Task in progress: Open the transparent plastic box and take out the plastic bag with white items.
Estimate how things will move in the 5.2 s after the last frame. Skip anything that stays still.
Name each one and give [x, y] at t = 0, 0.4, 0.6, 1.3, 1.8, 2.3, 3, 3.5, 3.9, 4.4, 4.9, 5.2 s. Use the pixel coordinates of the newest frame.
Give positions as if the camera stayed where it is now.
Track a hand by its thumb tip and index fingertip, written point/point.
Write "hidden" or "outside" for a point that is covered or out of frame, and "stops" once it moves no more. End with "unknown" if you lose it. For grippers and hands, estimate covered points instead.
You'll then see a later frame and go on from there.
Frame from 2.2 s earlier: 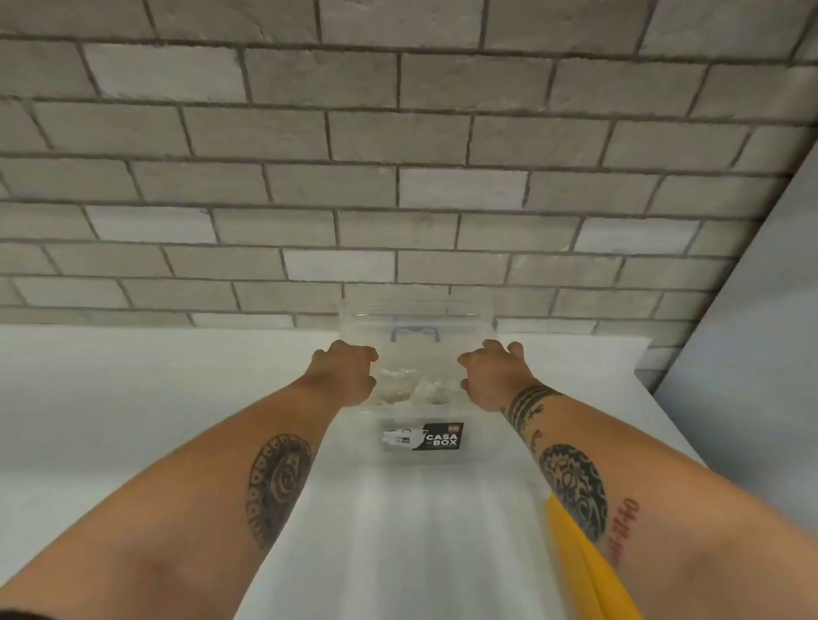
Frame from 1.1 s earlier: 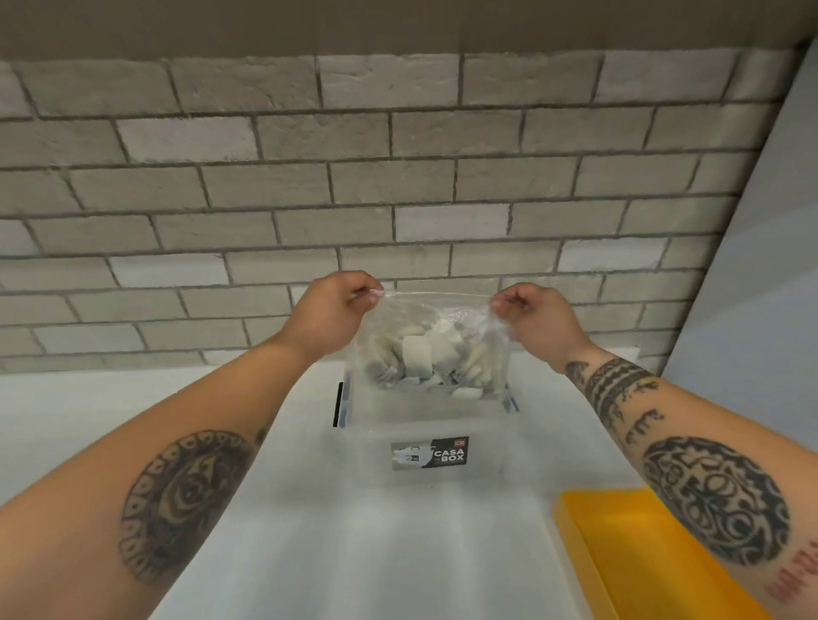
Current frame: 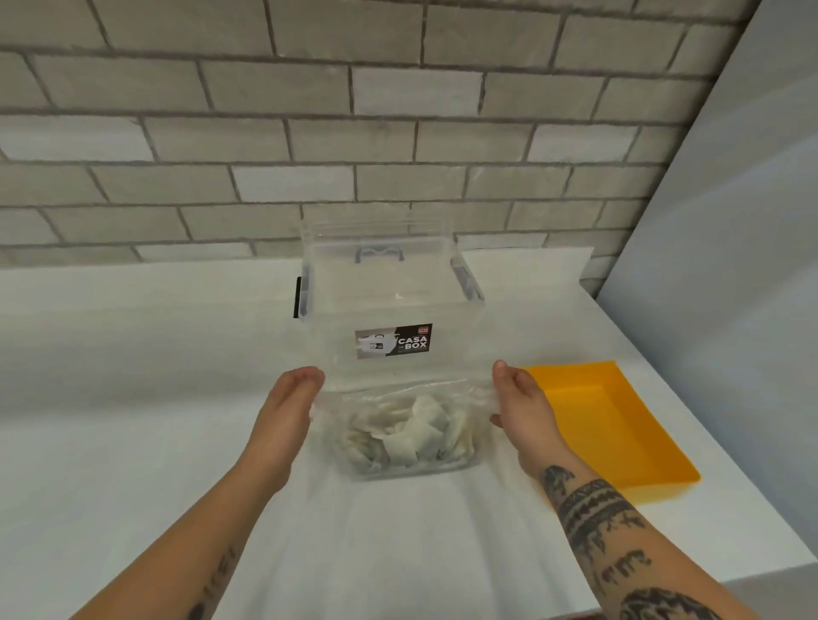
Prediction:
clear zip bag of tea bags: [406, 431] [408, 430] [412, 411] [422, 427] [460, 446] [447, 450] [458, 445] [451, 455] [453, 449] [446, 445] [451, 450] [447, 468]
left hand: [318, 371]/[321, 371] [346, 379]/[339, 377] [309, 349]/[322, 352] [478, 345]/[458, 343] [489, 341]/[484, 366] [487, 357]/[501, 366] [472, 350]/[485, 368] [475, 352]/[485, 355] [475, 353]/[478, 357] [449, 361]/[458, 375] [445, 355]/[455, 369] [492, 382]/[476, 396]
right hand: [498, 361]/[490, 372] [481, 356]/[480, 371] [484, 348]/[492, 335] [493, 330]/[488, 341] [497, 334]/[484, 350] [499, 341]/[490, 354] [495, 349]/[491, 358] [489, 371]/[484, 383] [496, 372]/[489, 378] [500, 373]/[493, 381] [486, 395]/[483, 406] [480, 381]/[476, 393]

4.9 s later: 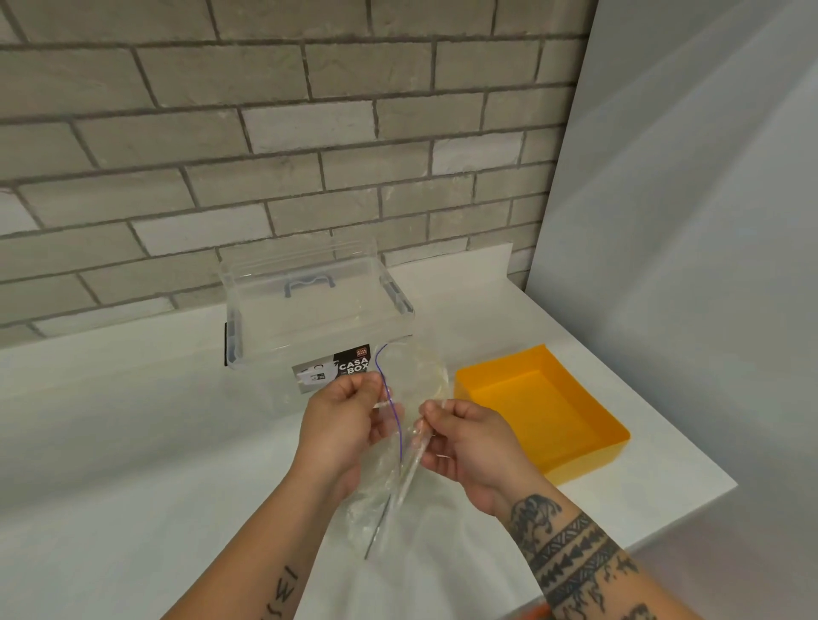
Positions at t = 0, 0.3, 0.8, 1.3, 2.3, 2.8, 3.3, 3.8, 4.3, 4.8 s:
clear zip bag of tea bags: [396, 467] [393, 486] [373, 456] [360, 463] [375, 457] [363, 465] [385, 438] [404, 387] [422, 406] [395, 428]
left hand: [377, 374]/[388, 386] [421, 392]/[410, 408] [325, 379]/[333, 383] [315, 381]/[301, 395] [344, 391]/[353, 407] [317, 470]/[306, 448] [320, 399]/[324, 415] [318, 370]/[332, 379] [400, 423]/[392, 399] [394, 494]/[379, 492]
right hand: [421, 404]/[420, 416] [412, 393]/[410, 405] [439, 410]/[428, 413] [454, 367]/[435, 391] [433, 412]/[432, 431] [388, 403]/[396, 418] [395, 389]/[402, 384] [411, 346]/[408, 357] [374, 364]/[365, 346] [367, 363]/[360, 364]

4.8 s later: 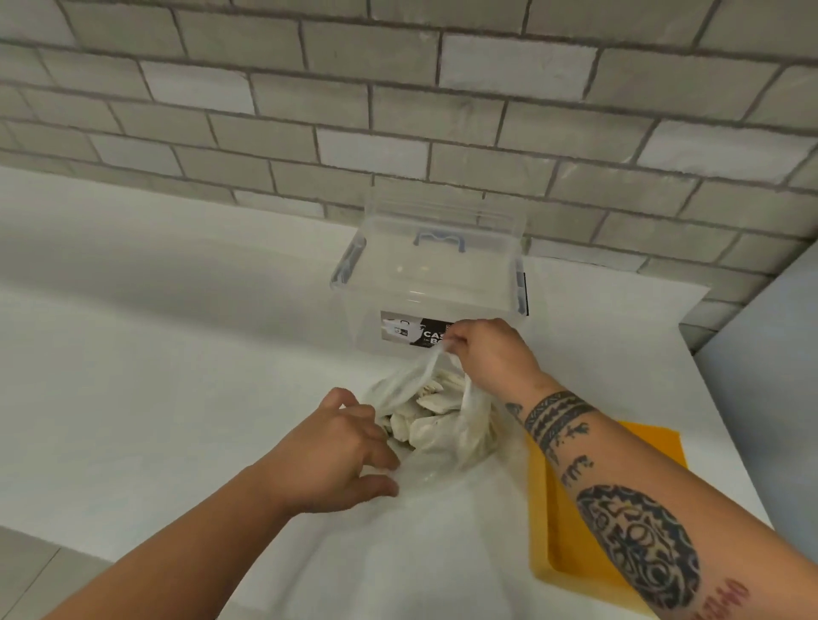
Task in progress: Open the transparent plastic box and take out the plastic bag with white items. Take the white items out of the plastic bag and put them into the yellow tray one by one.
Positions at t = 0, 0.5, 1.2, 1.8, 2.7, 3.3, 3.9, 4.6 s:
clear zip bag of tea bags: [432, 422] [437, 417] [424, 415] [425, 425] [416, 428] [421, 440] stops
bunch of white tea bags: hidden hidden hidden hidden hidden [444, 369] [357, 348] [369, 347]
left hand: [402, 481]/[393, 470] [411, 371]/[401, 373] [401, 387]/[392, 353] [413, 411]/[424, 384] [384, 379]/[408, 365] [424, 322]/[456, 356] [377, 328]/[390, 336] [383, 318]/[391, 324]
right hand: [448, 342]/[443, 339] [453, 419]/[470, 419] [440, 400]/[469, 367] [432, 412]/[430, 384] [427, 405]/[428, 397] [450, 376]/[447, 362] [398, 417]/[407, 397] [439, 360]/[439, 360]

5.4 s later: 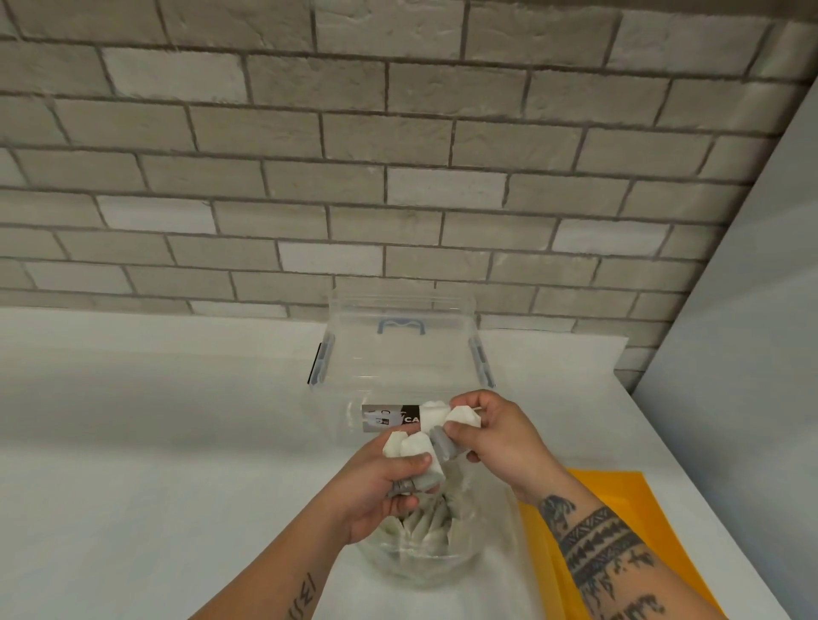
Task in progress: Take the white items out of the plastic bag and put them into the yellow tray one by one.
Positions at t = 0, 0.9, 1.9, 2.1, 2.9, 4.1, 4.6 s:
yellow tray: [616, 547] [616, 547] [616, 547] [616, 547] [616, 547] [594, 543] [627, 538]
bunch of white tea bags: [413, 461] [399, 470] [340, 457] [349, 455] [401, 462] [528, 471] [560, 473]
left hand: [436, 459]/[433, 433] [410, 436]/[425, 450] [350, 440]/[350, 437] [354, 445]/[359, 428] [420, 460]/[425, 452] [542, 462]/[536, 451] [589, 476]/[568, 458]
right hand: [445, 422]/[450, 406] [389, 468]/[396, 407] [401, 470]/[407, 471] [419, 445]/[425, 448] [413, 425]/[413, 409] [610, 461]/[599, 444] [579, 457]/[582, 448]

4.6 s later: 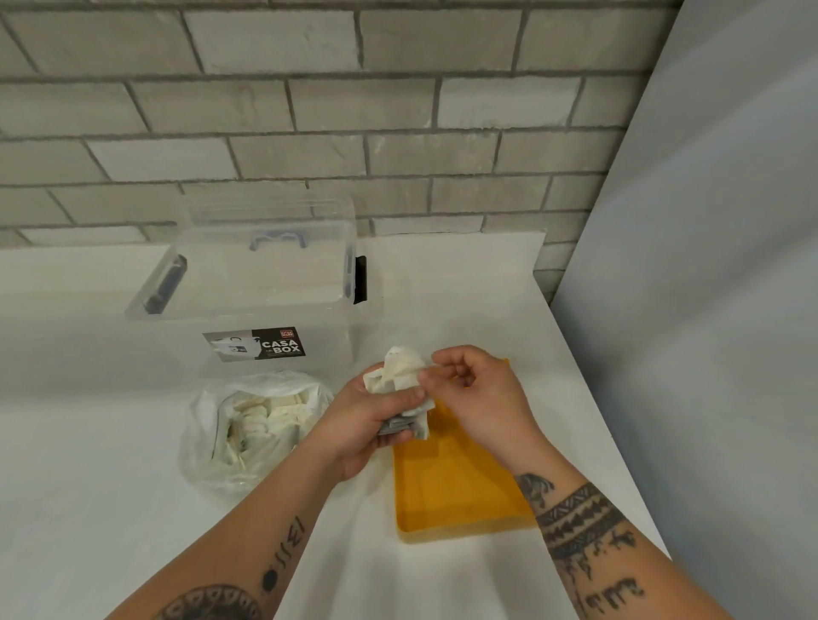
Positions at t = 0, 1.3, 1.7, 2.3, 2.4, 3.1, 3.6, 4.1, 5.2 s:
bunch of white tea bags: [401, 390] [362, 391] [368, 396] [370, 398] [370, 398] [384, 400] [365, 390] [374, 410] [369, 390]
white tea bag: hidden hidden hidden hidden hidden [415, 361] [427, 378] [408, 384] [408, 383]
left hand: [426, 391]/[421, 372] [377, 371]/[370, 369] [382, 380]/[375, 378] [386, 379]/[377, 379] [386, 378]/[375, 377] [398, 371]/[399, 375] [370, 375]/[369, 369] [388, 395]/[379, 391] [385, 362]/[379, 366]
right hand: [422, 371]/[430, 360] [411, 396]/[418, 392] [405, 388]/[416, 393] [410, 382]/[410, 385] [415, 386]/[412, 387] [416, 344]/[415, 350] [424, 373]/[434, 371] [399, 395]/[415, 383] [416, 360]/[412, 370]

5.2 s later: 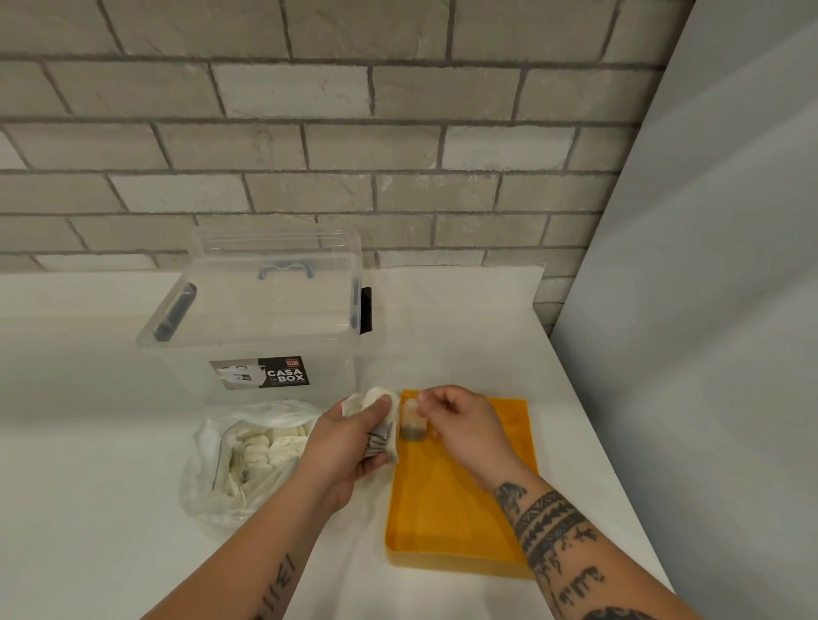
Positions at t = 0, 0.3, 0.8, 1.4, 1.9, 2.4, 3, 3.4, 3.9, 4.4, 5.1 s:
bunch of white tea bags: [373, 422] [388, 423] [379, 429] [370, 441] [376, 446] [375, 444] [388, 431] [385, 437] [374, 446] [378, 449] [381, 416]
white tea bag: hidden hidden [404, 404] [423, 429] [415, 427] [414, 425] hidden hidden hidden hidden hidden
white tea bag: hidden hidden hidden [383, 416] [388, 420] [387, 420] [408, 397] [411, 404] [415, 435] [412, 438] [414, 455]
left hand: [389, 393]/[384, 397] [395, 382]/[403, 401] [397, 395]/[396, 397] [381, 410]/[382, 413] [384, 412]/[387, 415] [385, 409]/[387, 410] [406, 391]/[405, 392] [406, 402]/[405, 402] [402, 442]/[395, 440] [406, 445]/[397, 444] [398, 401]/[394, 390]
right hand: [420, 392]/[416, 402] [401, 395]/[404, 407] [413, 388]/[414, 377] [422, 426]/[429, 429] [411, 434]/[426, 422] [412, 434]/[423, 421] [414, 389]/[412, 393] [413, 408]/[414, 411] [416, 435]/[424, 436] [414, 435]/[421, 435] [412, 423]/[406, 413]

